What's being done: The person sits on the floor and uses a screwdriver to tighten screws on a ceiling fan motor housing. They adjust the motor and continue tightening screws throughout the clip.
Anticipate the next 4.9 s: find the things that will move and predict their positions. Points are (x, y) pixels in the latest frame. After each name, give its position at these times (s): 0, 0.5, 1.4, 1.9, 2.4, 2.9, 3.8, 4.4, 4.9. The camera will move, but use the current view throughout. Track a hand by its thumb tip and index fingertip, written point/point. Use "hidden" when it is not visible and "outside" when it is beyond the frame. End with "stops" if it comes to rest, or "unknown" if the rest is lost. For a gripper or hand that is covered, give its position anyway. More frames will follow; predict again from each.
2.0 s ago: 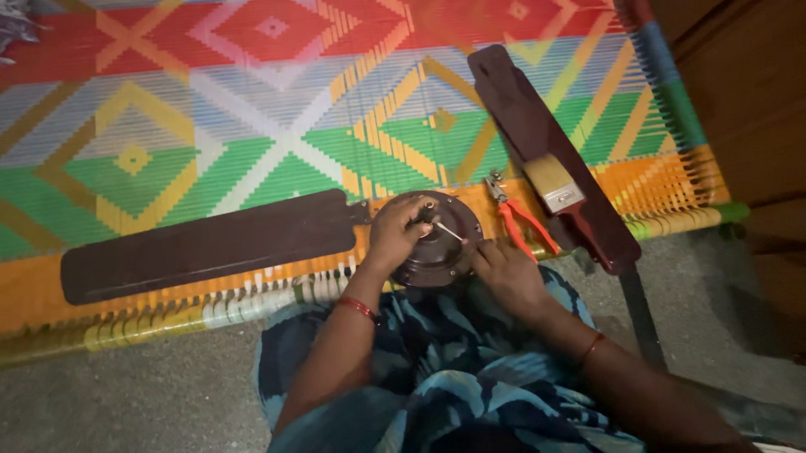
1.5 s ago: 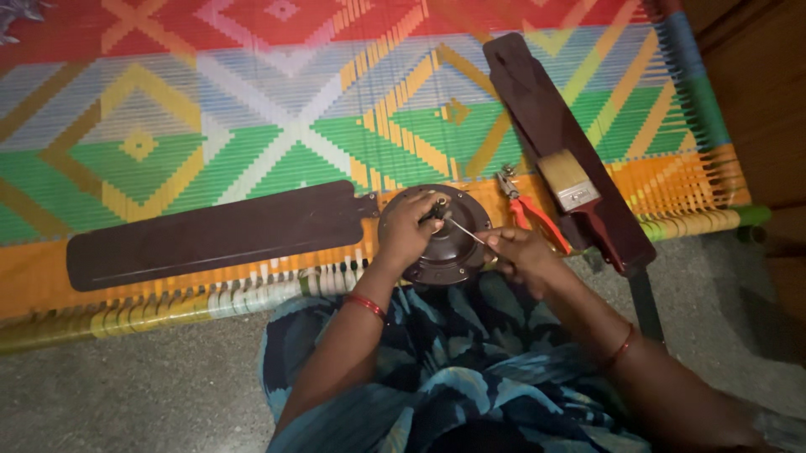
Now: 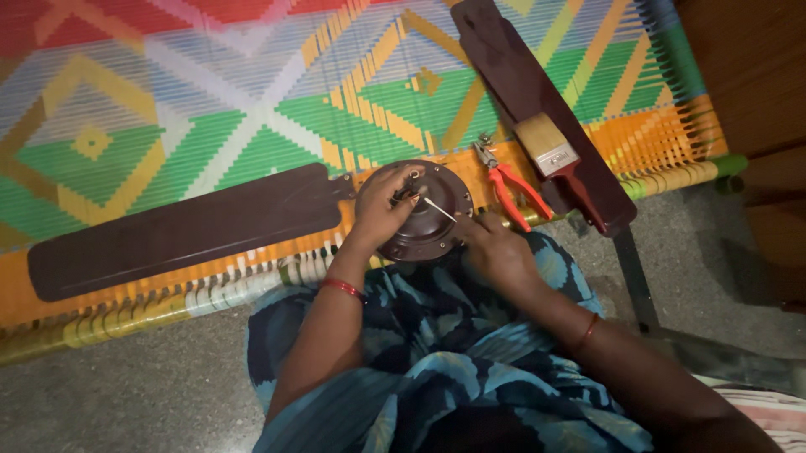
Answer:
black-handled screwdriver: (462, 225) (462, 222) (463, 218) (467, 221) (460, 217) (465, 222) (498, 220) (502, 222) (510, 220)
left hand: (418, 198)/(422, 167) (422, 196)/(420, 169) (415, 200)/(418, 161) (418, 204)/(418, 158) (410, 198)/(417, 157) (409, 201)/(416, 167) (377, 239)/(369, 213) (406, 287)/(405, 252) (370, 250)/(357, 225)
right hand: (472, 244)/(460, 219) (466, 239)/(460, 217) (467, 209)/(458, 215) (466, 237)/(473, 222) (470, 238)/(462, 213) (466, 210)/(455, 218) (504, 228)/(495, 215) (497, 234)/(494, 216) (495, 231)/(507, 229)

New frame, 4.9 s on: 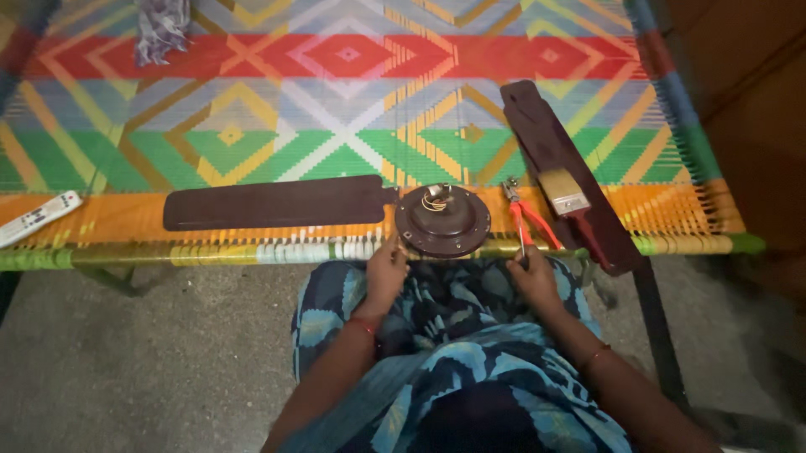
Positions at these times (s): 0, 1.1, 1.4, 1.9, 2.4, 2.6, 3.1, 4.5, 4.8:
black-handled screwdriver: (523, 255) (470, 254) (454, 222) (407, 156) (457, 179) (463, 178) (452, 181) hidden (459, 187)
left hand: (403, 253)/(398, 234) (405, 194)/(404, 183) (453, 213)/(468, 206) (387, 130)/(413, 118) (466, 159)/(491, 153) (462, 156)/(494, 154) (454, 160)/(476, 153) (474, 172)/(492, 162) (465, 165)/(489, 161)
right hand: (509, 263)/(519, 263) (453, 270)/(453, 249) (452, 249)/(448, 220) (427, 293)/(422, 279) (415, 314)/(414, 311) (421, 326)/(407, 309) (419, 333)/(421, 320) (426, 316)/(426, 307) (424, 316)/(427, 305)

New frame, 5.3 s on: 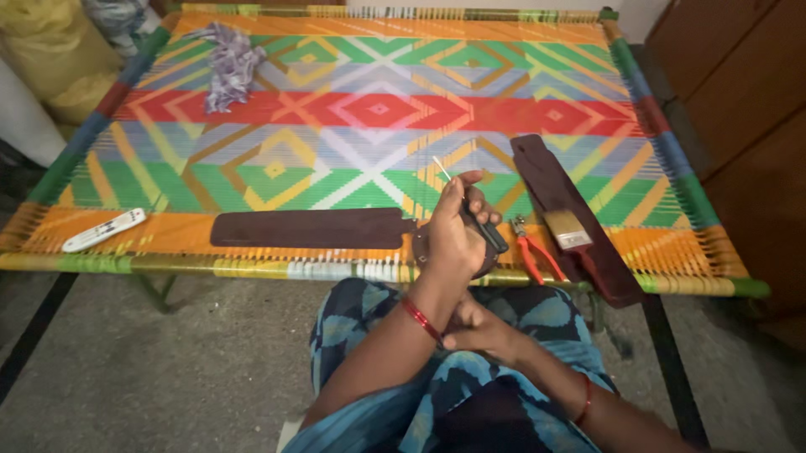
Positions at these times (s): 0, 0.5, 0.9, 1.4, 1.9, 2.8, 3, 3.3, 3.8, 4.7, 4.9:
black-handled screwdriver: (467, 205) (467, 200) (435, 211) (444, 254) (457, 277) (488, 266) stops
left hand: (454, 180)/(476, 179) (447, 177)/(473, 177) (419, 184)/(440, 183) (442, 243)/(457, 240) (452, 258)/(467, 258) (459, 275)/(456, 244) (462, 277)/(457, 246) (461, 274)/(454, 243) (454, 263)/(449, 245) (446, 241)/(454, 243) (447, 243)/(454, 245)
right hand: (447, 343)/(429, 293) (430, 364)/(408, 305) (456, 340)/(448, 289) (542, 332)/(526, 286) (464, 310)/(464, 288) (495, 286)/(494, 261) stops

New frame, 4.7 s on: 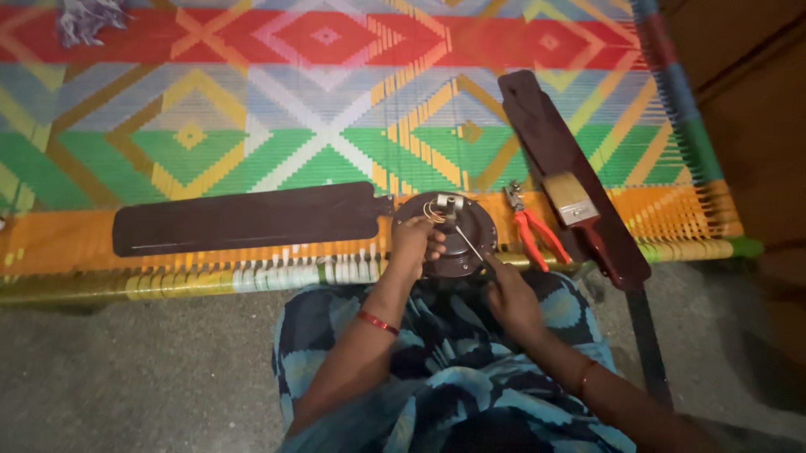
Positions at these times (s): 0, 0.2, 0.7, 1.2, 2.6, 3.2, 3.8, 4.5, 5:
left hand: (429, 220)/(438, 220) (430, 222)/(437, 223) (429, 222)/(436, 227) (434, 225)/(440, 227) (434, 228)/(438, 233) (424, 230)/(418, 217) (425, 232)/(422, 217) (424, 233)/(426, 220) (424, 235)/(428, 222)

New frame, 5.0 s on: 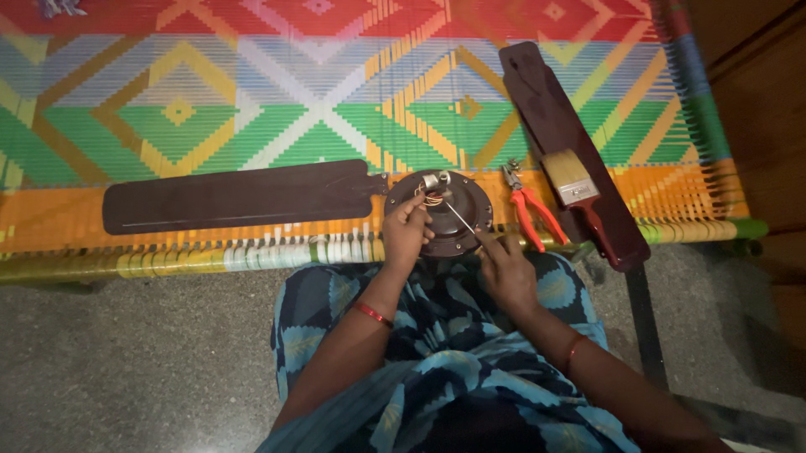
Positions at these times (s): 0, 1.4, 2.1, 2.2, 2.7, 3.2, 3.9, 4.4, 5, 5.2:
left hand: (420, 210)/(425, 197) (420, 205)/(417, 188) (429, 207)/(419, 186) (428, 209)/(418, 185) (422, 209)/(418, 188) (420, 208)/(409, 184) (418, 207)/(414, 190) stops

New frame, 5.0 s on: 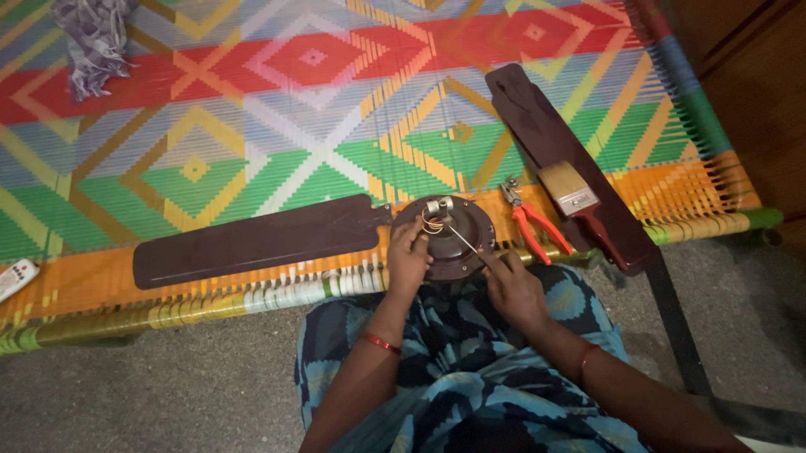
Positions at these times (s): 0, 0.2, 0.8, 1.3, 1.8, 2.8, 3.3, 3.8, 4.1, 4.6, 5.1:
left hand: (425, 236)/(421, 216) (424, 236)/(421, 214) (432, 227)/(419, 207) (429, 224)/(419, 209) (428, 223)/(415, 207) (428, 226)/(417, 210) (428, 226)/(417, 210) (430, 227)/(425, 211) (430, 227)/(425, 211) (428, 227)/(410, 203) (430, 229)/(413, 203)

